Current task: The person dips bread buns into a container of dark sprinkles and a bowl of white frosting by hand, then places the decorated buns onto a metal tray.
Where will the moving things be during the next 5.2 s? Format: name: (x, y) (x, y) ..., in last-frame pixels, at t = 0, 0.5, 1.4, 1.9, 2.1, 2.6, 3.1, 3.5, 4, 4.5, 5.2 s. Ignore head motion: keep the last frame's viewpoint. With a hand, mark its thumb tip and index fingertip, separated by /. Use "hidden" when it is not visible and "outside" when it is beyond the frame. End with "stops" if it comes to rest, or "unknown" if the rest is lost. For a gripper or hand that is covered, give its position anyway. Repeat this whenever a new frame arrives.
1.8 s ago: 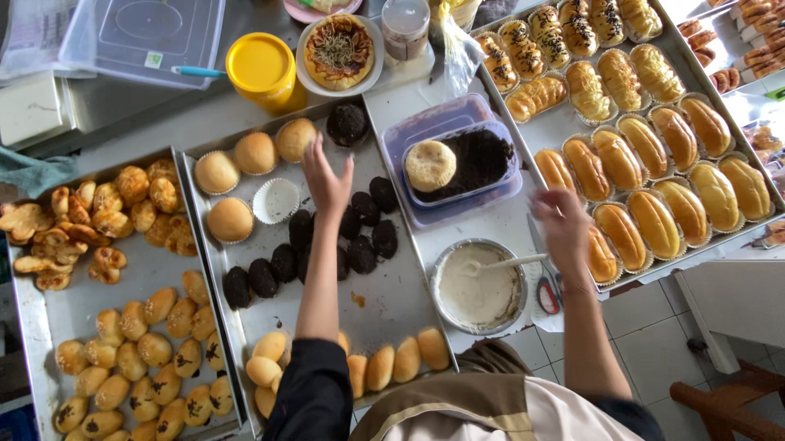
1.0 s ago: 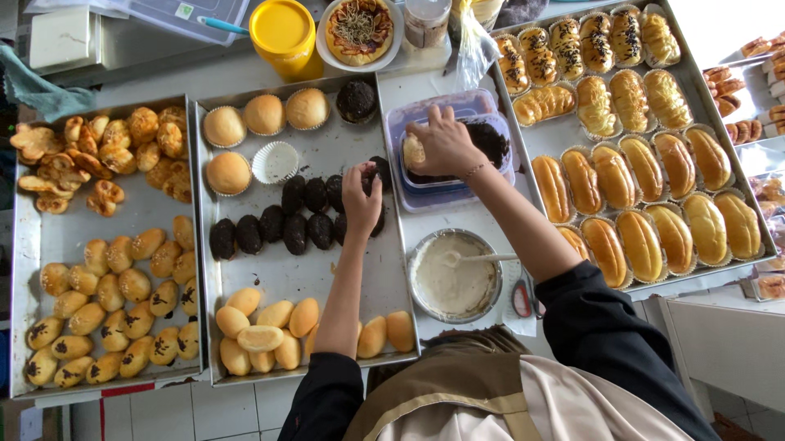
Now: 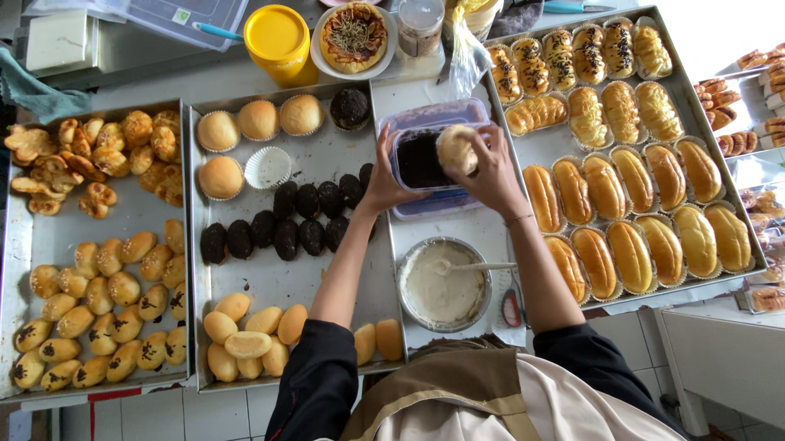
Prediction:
round bun with frosted, sprinkled top: (456, 149) (454, 157) (459, 158) (454, 154) (460, 150) (461, 153) (451, 154) (452, 150) (446, 153) (504, 145) (467, 153)
right hand: (449, 171)/(460, 137) (450, 170)/(465, 142) (447, 176)/(464, 143) (445, 173)/(458, 142) (454, 158)/(467, 130) (453, 169)/(466, 130) (438, 170)/(448, 137) (441, 160)/(451, 139) (437, 167)/(442, 136) (537, 136)/(505, 116) (461, 156)/(476, 134)

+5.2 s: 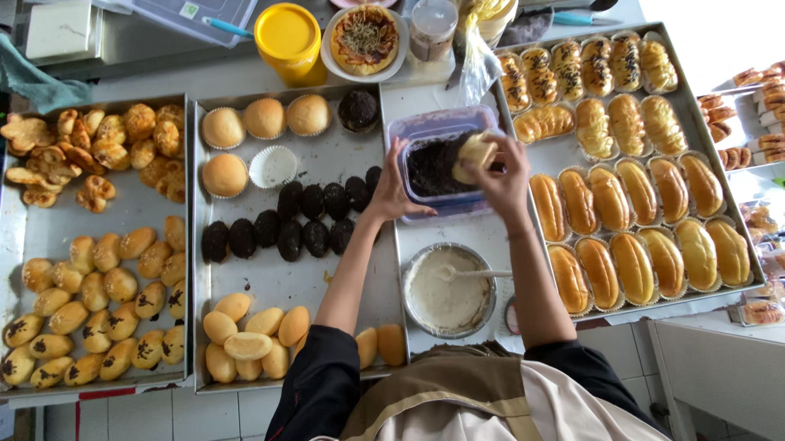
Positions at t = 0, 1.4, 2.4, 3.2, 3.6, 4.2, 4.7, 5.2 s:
round bun with frosted, sprinkled top: (473, 158) (272, 171) (342, 144) stops
clear plastic container of dark sprinkles: (450, 167) (455, 171) (446, 165) (422, 161) (414, 162) (412, 163) (442, 150) (451, 163)
left hand: (437, 209)/(390, 139) (286, 180)/(243, 142) (384, 157)/(381, 134) (340, 166)/(361, 132) (318, 163)/(338, 133) (318, 165)/(338, 135) (324, 164)/(343, 138) (430, 164)/(429, 151)
right hand: (466, 161)/(481, 140) (503, 180)/(484, 149) (488, 148)/(485, 134) (479, 169)/(470, 158) (464, 175)/(456, 163) (461, 173)/(452, 162) (486, 170)/(482, 162) (498, 146)/(508, 136)

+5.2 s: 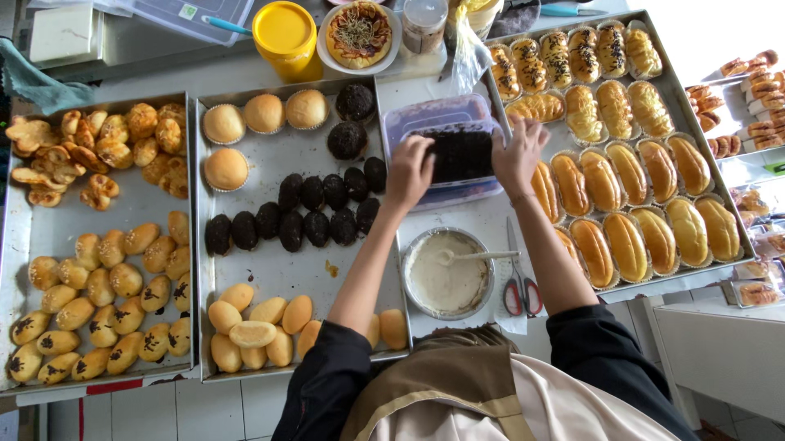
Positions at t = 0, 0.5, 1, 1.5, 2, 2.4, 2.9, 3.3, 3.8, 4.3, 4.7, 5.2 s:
plain round bun: (226, 169) (226, 169) (226, 169) (226, 169) (226, 169) (205, 169) (215, 161) (218, 158) (218, 158) (232, 158) (234, 166) (226, 157)
plain round bun: (305, 109) (305, 109) (305, 109) (305, 109) (305, 109) (305, 109) (296, 104) (290, 101) (291, 118) (296, 120) (297, 125) (294, 128)
left hand: (434, 154)/(433, 141) (439, 178)/(450, 160) (432, 151)/(433, 157) (441, 149)/(443, 145) (382, 144)/(379, 130) (218, 162)/(190, 152) (243, 150)/(218, 160) (225, 151)/(220, 150) (231, 149)/(232, 150) (232, 147)/(233, 169) (245, 156)/(234, 160) (258, 169)/(228, 152)
right hand: (502, 134)/(512, 124) (470, 159)/(477, 132) (452, 169)/(452, 153) (476, 145)/(467, 128) (466, 146)/(464, 137) (372, 153)/(369, 143) (292, 81)/(305, 78) (282, 80)/(297, 73) (272, 101)/(283, 102) (270, 103)/(286, 101) (272, 108)/(301, 113) (276, 132)/(294, 108)

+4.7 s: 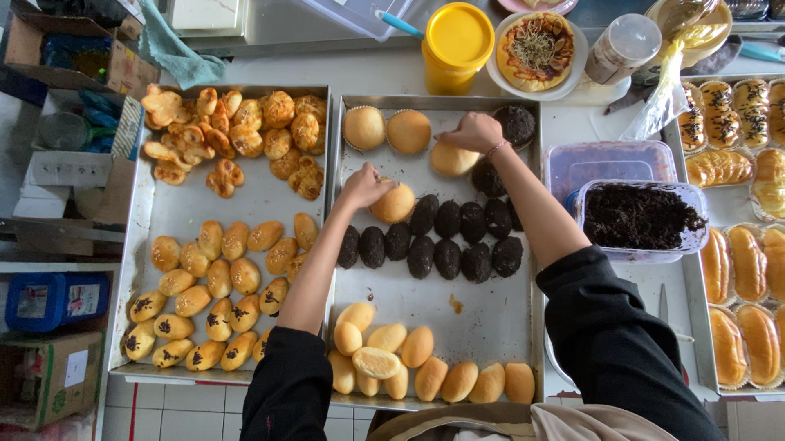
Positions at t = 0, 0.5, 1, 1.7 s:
plain round bun: (392, 201) (390, 193) (384, 187) (467, 244)
plain round bun: (453, 156) (446, 158) (455, 139) (611, 321)
left hand: (393, 183)/(375, 181) (405, 201)/(374, 174) (397, 194)/(367, 169) (443, 249)/(466, 224)
right hand: (438, 137)/(462, 145) (435, 164)/(454, 136) (450, 149)/(462, 119) (681, 371)/(641, 316)

